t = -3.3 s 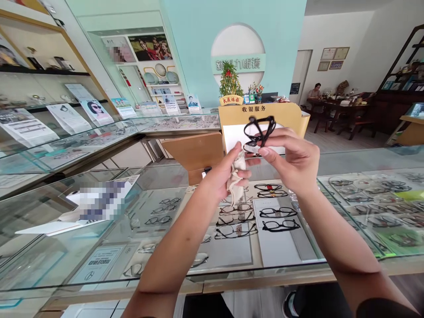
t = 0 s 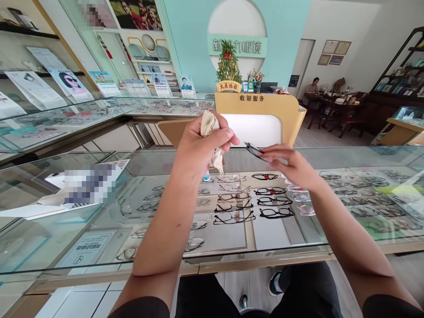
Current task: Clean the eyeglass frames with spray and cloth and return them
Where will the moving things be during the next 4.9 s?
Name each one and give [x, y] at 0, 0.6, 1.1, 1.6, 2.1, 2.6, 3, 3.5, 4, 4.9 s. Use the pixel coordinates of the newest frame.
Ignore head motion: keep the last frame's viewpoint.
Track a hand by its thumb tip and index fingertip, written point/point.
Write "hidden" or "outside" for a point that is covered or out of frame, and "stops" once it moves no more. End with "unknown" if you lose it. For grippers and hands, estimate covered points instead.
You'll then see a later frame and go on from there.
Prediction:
black eyeglasses with white tag: [257, 152] [249, 127] [245, 139] [246, 146] [246, 142] [249, 137] [250, 141] [262, 129] [260, 131] [291, 114]
beige cleaning cloth: [213, 140] [227, 137] [227, 139] [228, 143] [222, 156] [215, 152] [212, 143] [223, 141] [228, 148] [202, 151]
left hand: [234, 131]/[224, 132] [252, 135]/[241, 140] [239, 141]/[234, 148] [243, 144]/[236, 152] [246, 143]/[229, 156] [229, 128]/[222, 136] [225, 119]/[222, 127] [240, 139]/[235, 140] [242, 139]/[237, 139] [211, 161]/[201, 156]
right hand: [267, 159]/[259, 159] [260, 140]/[248, 132] [258, 141]/[241, 142] [252, 141]/[245, 147] [253, 139]/[244, 144] [256, 136]/[250, 139] [253, 144]/[253, 145] [259, 131]/[267, 136] [260, 130]/[265, 136] [295, 112]/[294, 123]

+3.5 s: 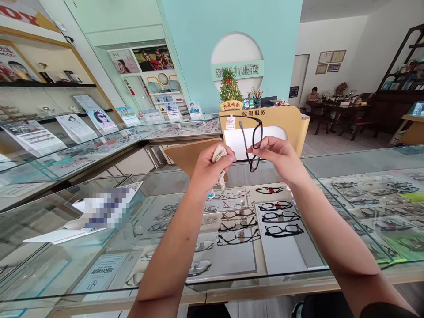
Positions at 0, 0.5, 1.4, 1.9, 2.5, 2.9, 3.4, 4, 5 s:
black eyeglasses with white tag: [254, 147] [253, 148] [277, 132] [274, 135] [261, 143] [260, 145] [260, 144] [255, 150] [245, 160]
beige cleaning cloth: [219, 161] [226, 167] [206, 169] [205, 165] [205, 158] [216, 168] [220, 169] [218, 174] [220, 183]
small white spray bottle: [211, 193] [211, 193] [211, 193] [211, 189] [215, 153] [219, 159] [225, 157] [220, 165] [226, 167]
left hand: [235, 158]/[231, 159] [239, 157]/[234, 158] [214, 178]/[205, 175] [216, 189]/[207, 180] [207, 133]/[207, 141] [225, 147]/[217, 147] [234, 156]/[226, 146] [203, 136]/[224, 164] [229, 148]/[231, 173]
right hand: [251, 150]/[261, 153] [250, 150]/[258, 154] [278, 132]/[282, 139] [273, 133]/[281, 141] [260, 141]/[271, 148] [258, 143]/[269, 148] [259, 142]/[269, 148] [251, 148]/[262, 153] [237, 162]/[251, 164]

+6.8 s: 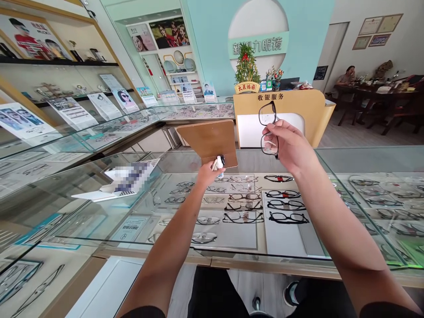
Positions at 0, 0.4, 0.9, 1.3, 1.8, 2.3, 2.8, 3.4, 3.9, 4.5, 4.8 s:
black eyeglasses with white tag: [269, 129] [269, 129] [268, 130] [272, 128] [271, 127] [275, 127] [278, 124] [277, 125] [272, 127] [253, 124] [252, 120]
beige cleaning cloth: [214, 165] [216, 160] [221, 148] [248, 136] [251, 146] [249, 142] [252, 146] [263, 143] [261, 145] [250, 137] [250, 136]
left hand: [225, 169]/[219, 169] [217, 160]/[213, 166] [218, 141]/[211, 139] [250, 123]/[243, 127] [253, 131]/[256, 137] [250, 131]/[251, 132] [255, 136]/[256, 136] [264, 145]/[262, 137] [269, 148]/[258, 135] [255, 148]/[253, 143] [256, 140]/[254, 129]
right hand: [265, 125]/[277, 133] [264, 125]/[276, 133] [265, 126]/[276, 132] [271, 125]/[282, 133] [267, 124]/[278, 131] [269, 124]/[281, 130] [272, 118]/[282, 129] [267, 121]/[277, 132] [263, 124]/[273, 135] [247, 149]/[263, 130] [265, 138]/[263, 138]

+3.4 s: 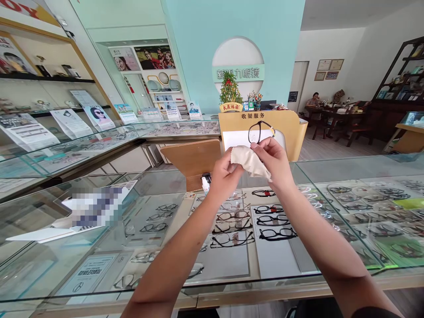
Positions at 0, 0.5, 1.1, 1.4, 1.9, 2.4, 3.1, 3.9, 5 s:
black eyeglasses with white tag: [260, 146] [256, 147] [239, 145] [237, 141] [243, 147] stops
beige cleaning cloth: [249, 162] [247, 163] [236, 157] [236, 156] [240, 160] [240, 164] [241, 162] [243, 168] [243, 165]
left hand: [250, 164]/[248, 156] [255, 166]/[244, 154] [242, 166]/[239, 162] [243, 159]/[239, 149] [239, 162]/[238, 160] [247, 154]/[244, 160] [243, 154]/[240, 161] [251, 160]/[247, 161] [244, 154]/[239, 169]
right hand: [251, 143]/[260, 152] [248, 145]/[257, 154] [234, 169]/[248, 150] [251, 157]/[249, 157] [246, 153]/[251, 161] [245, 155]/[245, 155] [245, 154]/[244, 155] [247, 149]/[246, 152] [245, 148]/[245, 151]

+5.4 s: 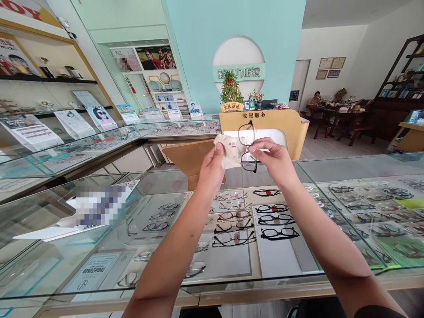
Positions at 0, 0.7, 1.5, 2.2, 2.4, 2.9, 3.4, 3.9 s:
black eyeglasses with white tag: [248, 148] [240, 164] [242, 163] [243, 164] [237, 169] [249, 154] [252, 157] [257, 162]
beige cleaning cloth: [230, 151] [232, 160] [233, 162] [233, 162] [230, 164] [215, 152] [217, 162] [221, 167]
left hand: [221, 142]/[233, 146] [240, 157]/[237, 153] [242, 162]/[238, 151] [241, 162]/[238, 149] [231, 149]/[231, 158] [215, 141]/[217, 148] [242, 166]/[225, 140] [252, 180]/[232, 146]
right hand: [246, 149]/[249, 152] [236, 168]/[236, 169] [240, 165]/[238, 167] [242, 160]/[239, 164] [234, 170]/[230, 170] [251, 153]/[251, 157] [254, 155]/[255, 165] [259, 166]/[260, 174]

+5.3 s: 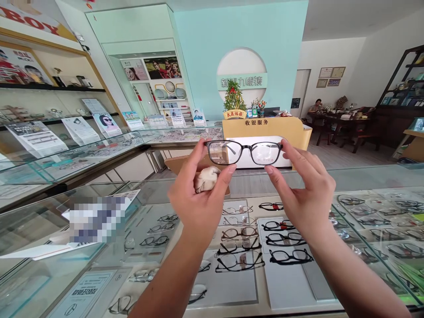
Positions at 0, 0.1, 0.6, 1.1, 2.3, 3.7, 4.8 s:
left hand: [230, 166]/[201, 141] [229, 166]/[201, 141] [239, 171]/[205, 149] [233, 167]/[205, 144] [230, 169]/[206, 145] [235, 168]/[206, 145] [236, 165]/[206, 143]
right hand: [269, 168]/[278, 142] [268, 169]/[276, 143] [271, 174]/[287, 142] [273, 171]/[283, 141] [273, 170]/[278, 141] [268, 169]/[275, 140] [264, 172]/[277, 148]

